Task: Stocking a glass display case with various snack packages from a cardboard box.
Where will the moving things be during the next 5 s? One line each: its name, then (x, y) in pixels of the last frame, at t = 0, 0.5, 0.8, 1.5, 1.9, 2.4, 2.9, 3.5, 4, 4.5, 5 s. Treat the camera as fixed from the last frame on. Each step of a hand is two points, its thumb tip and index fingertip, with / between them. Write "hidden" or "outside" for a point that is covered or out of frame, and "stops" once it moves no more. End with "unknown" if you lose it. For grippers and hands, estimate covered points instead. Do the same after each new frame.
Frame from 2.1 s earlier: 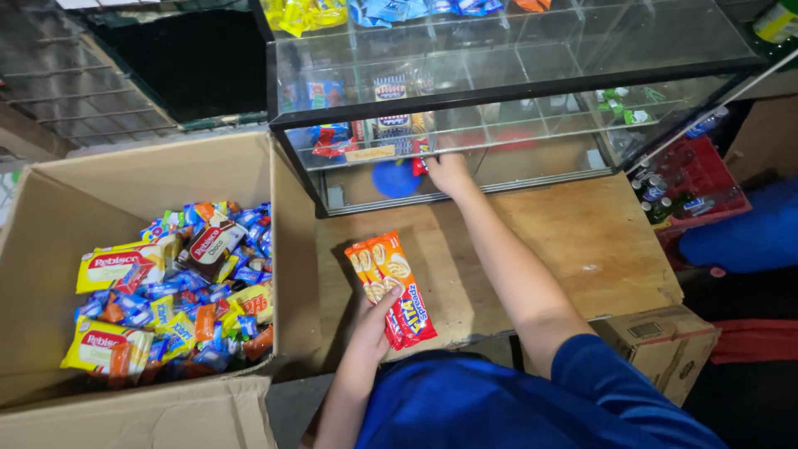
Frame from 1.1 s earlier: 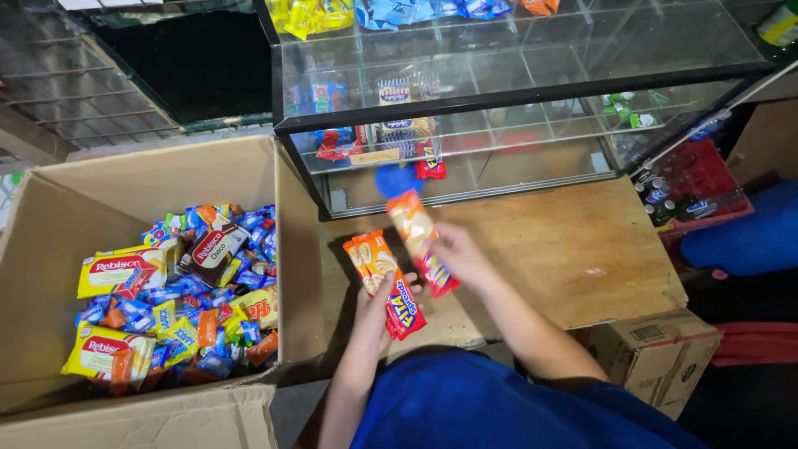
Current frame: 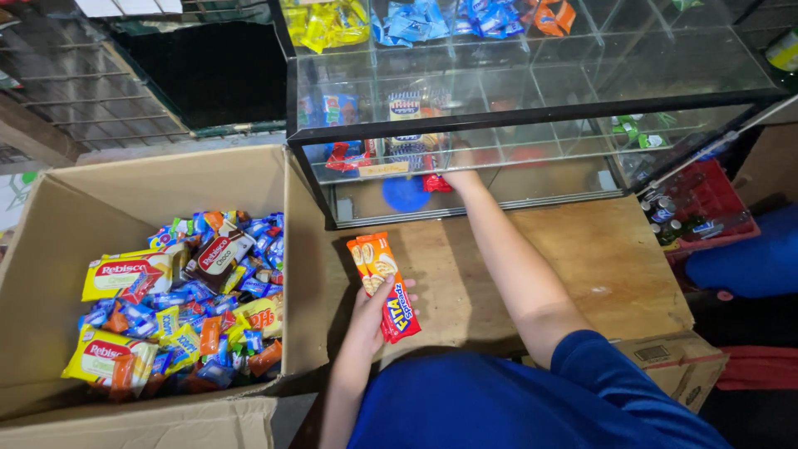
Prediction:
orange-red Fita cracker pack: (388, 287) (388, 288) (403, 284) (455, 183) (437, 157) (434, 157) (430, 157) (430, 157) (430, 157) hidden hidden
orange-red Fita cracker pack: (373, 284) (371, 284) (377, 279) (388, 295) (384, 289) (384, 287) (383, 287) (401, 283) (456, 209) (437, 162) (430, 155)
right hand: (437, 146)/(440, 143) (440, 202)/(451, 177) (421, 274)/(422, 261) (455, 181)/(451, 175) (443, 144)/(443, 140) (436, 144)/(435, 141) (436, 154)/(444, 150) (414, 287)/(409, 279) (467, 202)/(460, 197) (452, 154)/(452, 147) (436, 140)/(440, 137)

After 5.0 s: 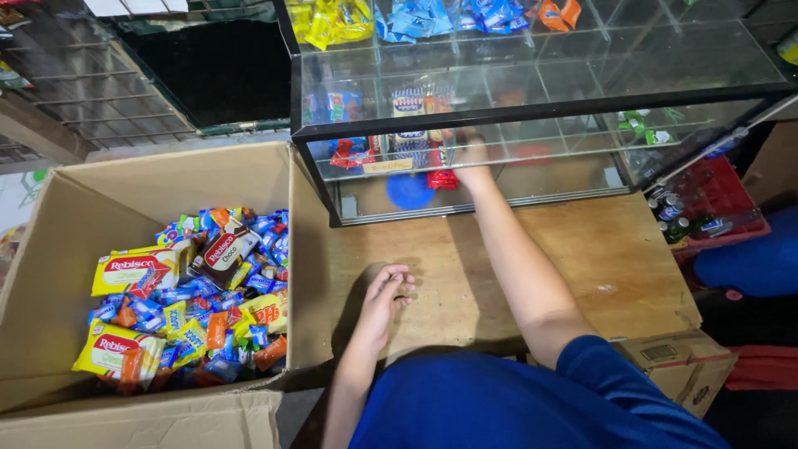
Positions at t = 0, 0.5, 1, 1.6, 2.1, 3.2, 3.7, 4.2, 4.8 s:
brown-white Rebisco Choco pack: (226, 251) (226, 251) (226, 251) (226, 251) (226, 251) (186, 254) (153, 224) (72, 187) (98, 257)
yellow-orange Hansel biscuit pack: (267, 309) (267, 309) (267, 309) (267, 309) (267, 309) (267, 309) (267, 309) (267, 309) (232, 299)
left hand: (399, 276)/(407, 272) (400, 278)/(408, 273) (401, 278)/(410, 274) (408, 295)/(415, 288) (445, 417)/(443, 396) (151, 224)/(151, 210) (149, 179)/(146, 180) (117, 162)/(139, 163) (169, 281)/(185, 236)
right hand: (446, 135)/(450, 131) (437, 140)/(440, 127) (449, 136)/(444, 129) (441, 227)/(452, 193) (425, 281)/(413, 263) (220, 249)/(198, 228) (204, 214)/(220, 198) (165, 255)/(175, 248) (252, 317)/(258, 295)

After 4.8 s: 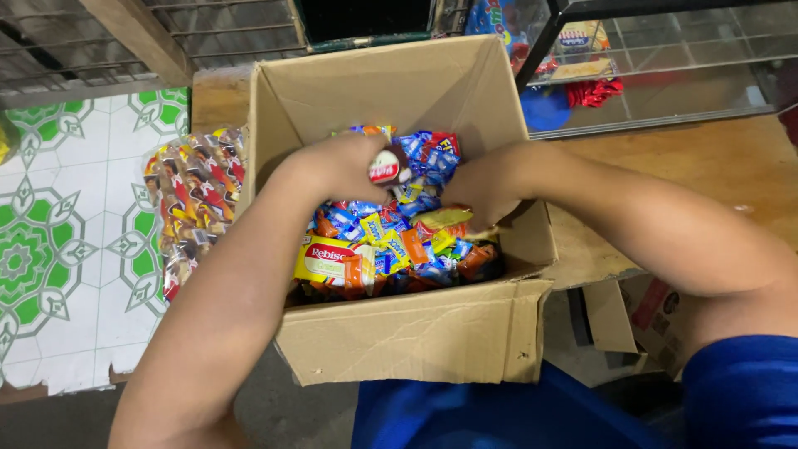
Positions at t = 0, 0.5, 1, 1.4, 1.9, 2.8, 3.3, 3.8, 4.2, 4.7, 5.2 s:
brown-white Rebisco Choco pack: (387, 166) (377, 213) stops
yellow-orange Hansel biscuit pack: (446, 221) (433, 123) (341, 74) (376, 98) (388, 150) (434, 191) (434, 191) (434, 191) (434, 191) hidden hidden
yellow Rebisco cracker pack: (334, 189) (334, 189) (334, 189) (334, 189) (333, 185) (332, 179) (324, 69) (300, 90) (271, 93) (469, 121) (627, 256)
yellow Rebisco cracker pack: hidden hidden hidden hidden hidden hidden (330, 182) (323, 191) (337, 147) (570, 76) (739, 199)
yellow Rebisco cracker pack: hidden hidden hidden hidden hidden hidden hidden hidden (287, 83) (462, 100) (613, 245)
left hand: (383, 204)/(387, 158) (417, 186)/(420, 148) (351, 60)/(355, 57) (399, 114)/(377, 83) (386, 167)/(385, 142) (325, 95)/(334, 79) (310, 49)/(284, 44) (259, 49)/(278, 56) (228, 31)/(286, 53) (445, 58)/(461, 41) (601, 230)/(582, 210)
right hand: (478, 237)/(468, 218) (470, 156)/(465, 137) (441, 197)/(443, 190) (476, 241)/(465, 215) (457, 115)/(462, 110) (351, 190)/(352, 169) (337, 75)/(337, 79) (342, 192)/(335, 167) (363, 150)/(373, 139) (502, 130)/(502, 118) (689, 239)/(687, 227)

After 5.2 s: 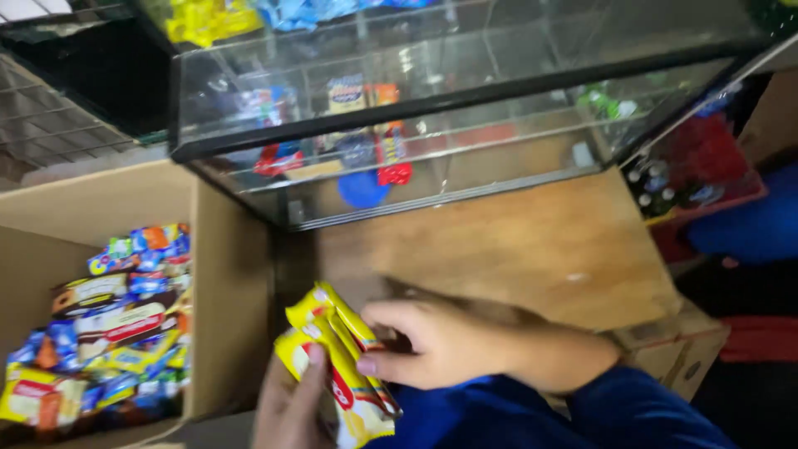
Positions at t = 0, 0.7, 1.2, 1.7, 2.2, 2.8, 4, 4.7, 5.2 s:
yellow Rebisco cracker pack: (334, 380) (446, 272) (438, 275) (432, 266) (434, 246) (434, 270) (434, 268) (470, 177) (453, 122)
yellow Rebisco cracker pack: (359, 343) (499, 166) (438, 122) (447, 125) (457, 127) (457, 127) (457, 127) (457, 127) hidden
yellow Rebisco cracker pack: (344, 359) (457, 262) (451, 269) (447, 258) (461, 233) (454, 132) (451, 130) hidden hidden
left hand: (315, 348)/(324, 317) (440, 259)/(445, 260) (433, 266)/(432, 254) (430, 259)/(425, 244) (440, 244)/(431, 228) (433, 264)/(432, 253) (432, 262)/(430, 251) (438, 252)/(441, 240) (432, 261)/(438, 254)
right hand: (364, 370)/(380, 350) (497, 183)/(492, 176) (440, 138)/(445, 124) (446, 145)/(452, 131) (466, 245)/(455, 230) (457, 136)/(464, 126) (446, 118)/(456, 119) (486, 163)/(482, 155) (464, 119)/(471, 111)

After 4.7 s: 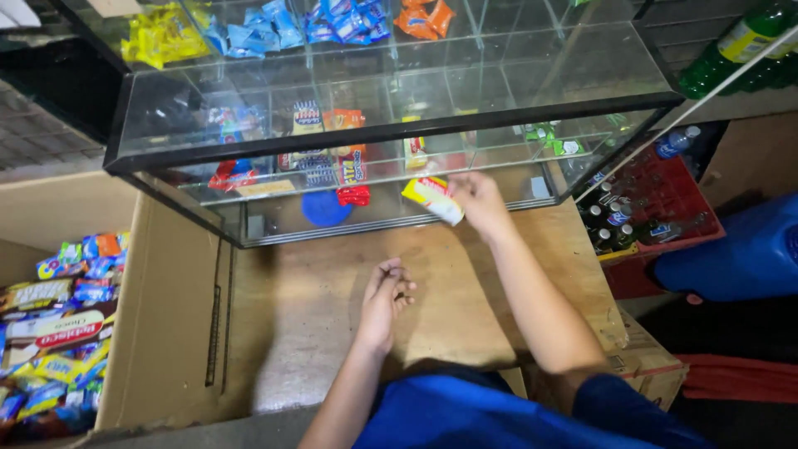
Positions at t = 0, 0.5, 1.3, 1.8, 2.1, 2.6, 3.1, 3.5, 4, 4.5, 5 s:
brown-white Rebisco Choco pack: (55, 334) (55, 334) (55, 334) (55, 334) (55, 334) (91, 308) (125, 243) stops
yellow Rebisco cracker pack: (434, 200) (425, 145) (391, 139) stops
bunch of dark brown snack packs: (34, 297) (34, 297) (34, 297) (34, 297) (34, 297) (103, 267) (53, 271) outside outside outside outside
dark brown and yellow snack pack: hidden hidden hidden hidden hidden hidden hidden hidden hidden (53, 293) (69, 266)
left hand: (394, 273)/(399, 261) (388, 282)/(395, 275) (355, 315)/(358, 300) outside outside (83, 285)/(94, 269) (32, 291)/(51, 268) outside outside outside outside
right hand: (449, 186)/(447, 179) (435, 143)/(442, 135) (404, 233)/(408, 221) (34, 330)/(34, 305) (24, 315)/(26, 293) (118, 307)/(111, 290) (158, 232)/(165, 225) (69, 266)/(72, 260) (51, 291)/(70, 279) (53, 305)/(83, 284) (35, 263)/(70, 261)

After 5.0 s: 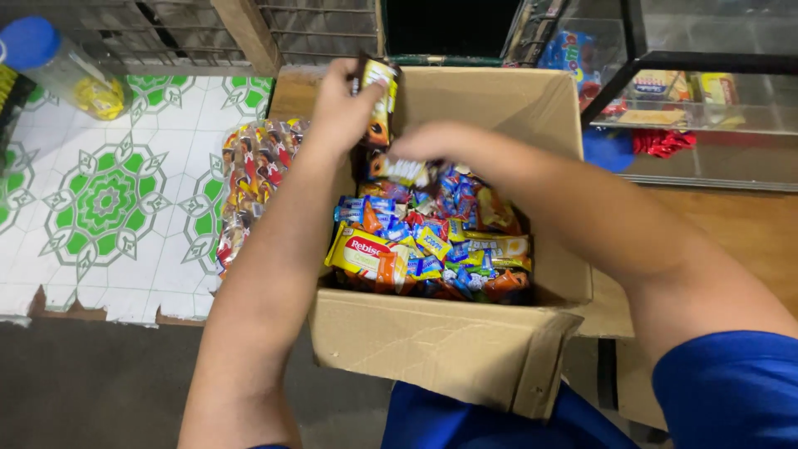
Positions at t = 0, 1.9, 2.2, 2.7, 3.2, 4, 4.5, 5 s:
bunch of dark brown snack packs: (377, 100) (699, 323) (675, 290) (641, 275) (615, 286) (607, 293) (594, 290) (597, 287)
dark brown and yellow snack pack: (401, 170) (746, 313) (756, 260) (698, 210) (658, 175) (672, 133) hidden hidden
right hand: (385, 160)/(394, 166) (770, 356)/(731, 279) (758, 299)/(746, 249) (707, 230)/(706, 215) (657, 196)/(670, 181) (657, 178)/(656, 155) (643, 179)/(630, 163) (656, 164)/(675, 143)

